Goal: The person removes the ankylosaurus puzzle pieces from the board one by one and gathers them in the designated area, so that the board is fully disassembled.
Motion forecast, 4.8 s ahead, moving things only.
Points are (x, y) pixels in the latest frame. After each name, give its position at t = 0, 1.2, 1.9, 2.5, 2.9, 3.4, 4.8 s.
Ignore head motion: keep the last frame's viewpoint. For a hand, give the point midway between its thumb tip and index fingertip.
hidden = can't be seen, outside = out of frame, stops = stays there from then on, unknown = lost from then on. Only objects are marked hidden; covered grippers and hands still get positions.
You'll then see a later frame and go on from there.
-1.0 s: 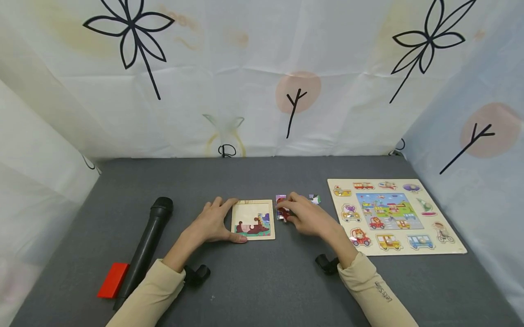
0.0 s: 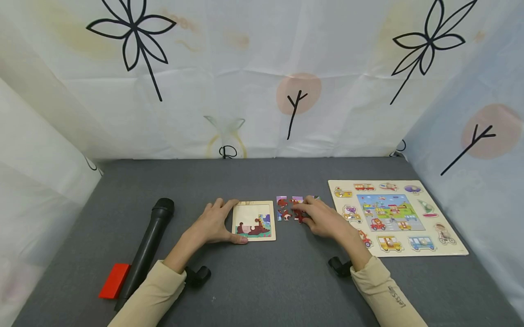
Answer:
blue and purple puzzle piece: (265, 220) (265, 220) (265, 220) (266, 220) (266, 219) (265, 219) (286, 215)
right hand: (297, 215) (273, 219) (259, 224) (259, 224) (259, 224) (258, 224) (282, 217)

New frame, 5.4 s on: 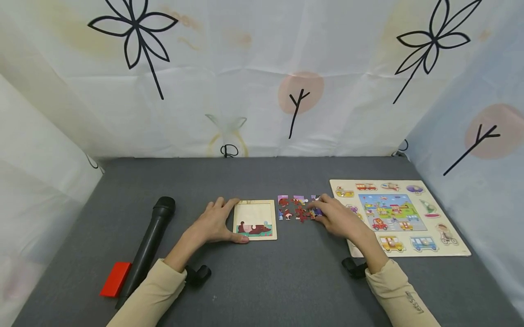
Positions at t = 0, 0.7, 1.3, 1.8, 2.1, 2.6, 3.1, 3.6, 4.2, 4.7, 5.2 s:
teal and maroon left corner puzzle piece: (243, 229) (243, 229) (243, 229) (243, 229) (243, 229) (243, 229) (241, 229) (241, 230) (242, 230) (248, 227) (271, 226)
right hand: (310, 214) (314, 215) (313, 213) (294, 209) (278, 210) (248, 222) (239, 233) (240, 235) (238, 232) (245, 227) (270, 229)

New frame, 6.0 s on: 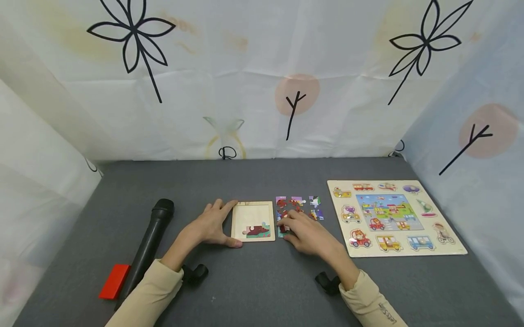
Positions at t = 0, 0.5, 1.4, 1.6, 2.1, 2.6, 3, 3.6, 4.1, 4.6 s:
maroon and pink edge puzzle piece: (253, 232) (253, 232) (252, 232) (252, 232) (251, 230) (251, 231) (250, 232) (280, 227) (299, 228) (300, 229)
right hand: (280, 233) (272, 230) (247, 238) (247, 239) (247, 237) (246, 237) (247, 236) (276, 230) (295, 231) (294, 232)

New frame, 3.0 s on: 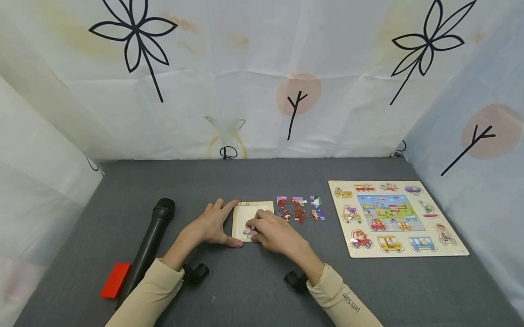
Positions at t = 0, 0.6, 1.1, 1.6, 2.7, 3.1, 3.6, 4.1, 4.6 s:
maroon and pink edge puzzle piece: (251, 232) (281, 228) (300, 229) stops
teal and maroon right corner puzzle piece: (265, 231) (265, 231) (265, 231) (265, 231) (265, 233) (265, 232) (268, 229) (304, 226) (319, 230)
right hand: (248, 236) (277, 230) (295, 231) (295, 232) (261, 238) (261, 237) (266, 232) (300, 228) (315, 233)

